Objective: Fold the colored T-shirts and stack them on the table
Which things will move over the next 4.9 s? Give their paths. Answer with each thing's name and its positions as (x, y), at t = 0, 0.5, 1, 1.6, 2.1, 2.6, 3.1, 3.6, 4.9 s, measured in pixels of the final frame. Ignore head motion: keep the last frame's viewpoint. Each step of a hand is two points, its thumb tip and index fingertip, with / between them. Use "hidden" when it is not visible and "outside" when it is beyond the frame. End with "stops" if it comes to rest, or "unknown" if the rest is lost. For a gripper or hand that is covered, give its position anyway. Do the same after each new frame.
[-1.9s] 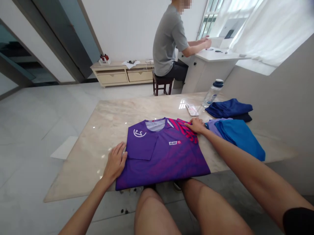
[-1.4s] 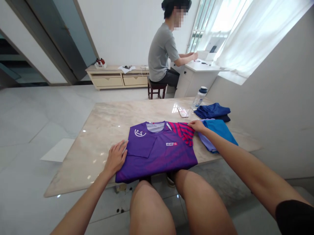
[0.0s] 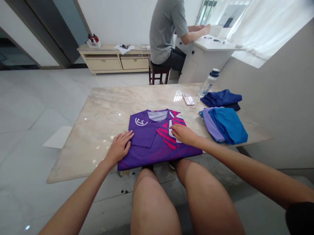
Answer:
purple T-shirt with pink-striped sleeve: (158, 139) (157, 138) (161, 140) (159, 139) (155, 114) (157, 129) (157, 129) (159, 130) (153, 133)
left hand: (130, 142)/(135, 134) (130, 141)/(135, 134) (132, 127)/(133, 124) (136, 118)/(132, 116) (126, 83)/(122, 82) (125, 139)/(125, 142) (132, 146)/(134, 141) (136, 152)/(137, 153) (186, 141)/(184, 139)
right hand: (171, 131)/(168, 130) (172, 133)/(171, 123) (183, 123)/(181, 119) (176, 113)/(177, 112) (177, 79)/(177, 78) (191, 133)/(189, 134) (186, 141)/(181, 138) (189, 147)/(185, 147) unknown

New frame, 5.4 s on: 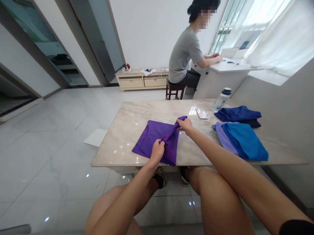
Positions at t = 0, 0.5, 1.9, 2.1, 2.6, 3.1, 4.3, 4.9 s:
purple T-shirt with pink-striped sleeve: (159, 139) (155, 142) (153, 146) (153, 146) (153, 138) (159, 142) (163, 148) (165, 146)
left hand: (164, 142)/(167, 142) (143, 146)/(144, 148) (142, 140)/(140, 140) (143, 139)/(142, 144) (140, 133)/(139, 134) (140, 137)/(134, 142) (155, 166)/(159, 162) (157, 133)/(151, 137)
right hand: (176, 121)/(177, 122) (156, 121)/(156, 121) (166, 140)/(168, 140) (163, 140)/(167, 143) (167, 130)/(169, 133) (176, 120)/(179, 125) (178, 147)/(182, 145) (167, 134)/(169, 130)

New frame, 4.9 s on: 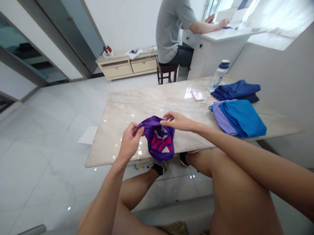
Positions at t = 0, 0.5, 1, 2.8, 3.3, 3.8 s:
purple T-shirt with pink-striped sleeve: (159, 137) (137, 135) outside hidden hidden hidden
right hand: (160, 124)/(162, 118) (191, 114)/(185, 115) (303, 59)/(268, 75) (140, 196)/(130, 194) unknown

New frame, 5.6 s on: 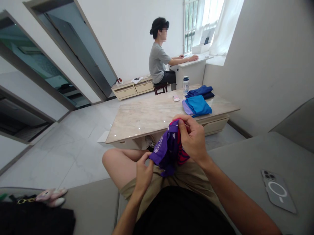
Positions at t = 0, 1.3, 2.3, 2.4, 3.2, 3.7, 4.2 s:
purple T-shirt with pink-striped sleeve: (169, 147) (143, 122) (148, 110) (148, 109) (153, 123) (156, 126) (155, 126)
left hand: (153, 155)/(156, 157) (99, 104)/(102, 103) (108, 104)/(110, 106) (106, 105)/(108, 107) (125, 121)/(126, 123) (131, 122)/(129, 124) (145, 124)/(146, 122)
right hand: (178, 121)/(172, 121) (171, 83)/(170, 83) (182, 82)/(179, 85) (183, 82)/(182, 86) (178, 106)/(179, 109) (175, 109)/(179, 110) (166, 117)/(163, 116)

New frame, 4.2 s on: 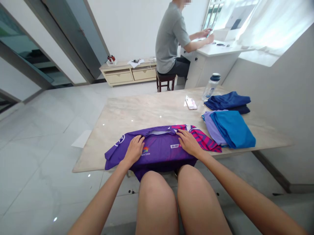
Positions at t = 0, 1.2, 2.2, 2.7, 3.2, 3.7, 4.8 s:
purple T-shirt with pink-striped sleeve: (161, 149) (160, 147) (158, 142) (158, 137) (154, 136) hidden (150, 144)
left hand: (144, 143)/(145, 138) (153, 130)/(154, 124) (135, 126)/(133, 121) (137, 122)/(134, 117) (136, 151)/(133, 142) (132, 148)/(132, 142) (108, 138)/(106, 135)
right hand: (179, 138)/(174, 133) (162, 129)/(162, 123) (169, 123)/(171, 115) (168, 117)/(169, 110) (180, 149)/(180, 139) unknown

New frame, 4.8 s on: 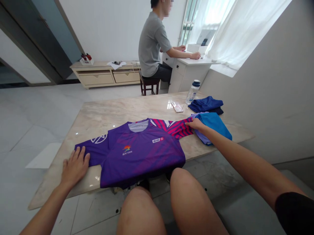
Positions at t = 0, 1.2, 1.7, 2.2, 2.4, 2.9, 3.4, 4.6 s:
purple T-shirt with pink-striped sleeve: (140, 151) (139, 152) (139, 152) (143, 152) (144, 152) (146, 151) (149, 150) (145, 150)
left hand: (87, 152)/(83, 148) (81, 154)/(74, 150) (79, 155)/(73, 150) unknown
right hand: (183, 123)/(186, 124) (155, 123)/(158, 126) (157, 138)/(155, 130) (181, 138)/(178, 134) (182, 138)/(178, 135) (181, 138)/(179, 136) (182, 139)/(179, 136) (150, 146)/(145, 138)

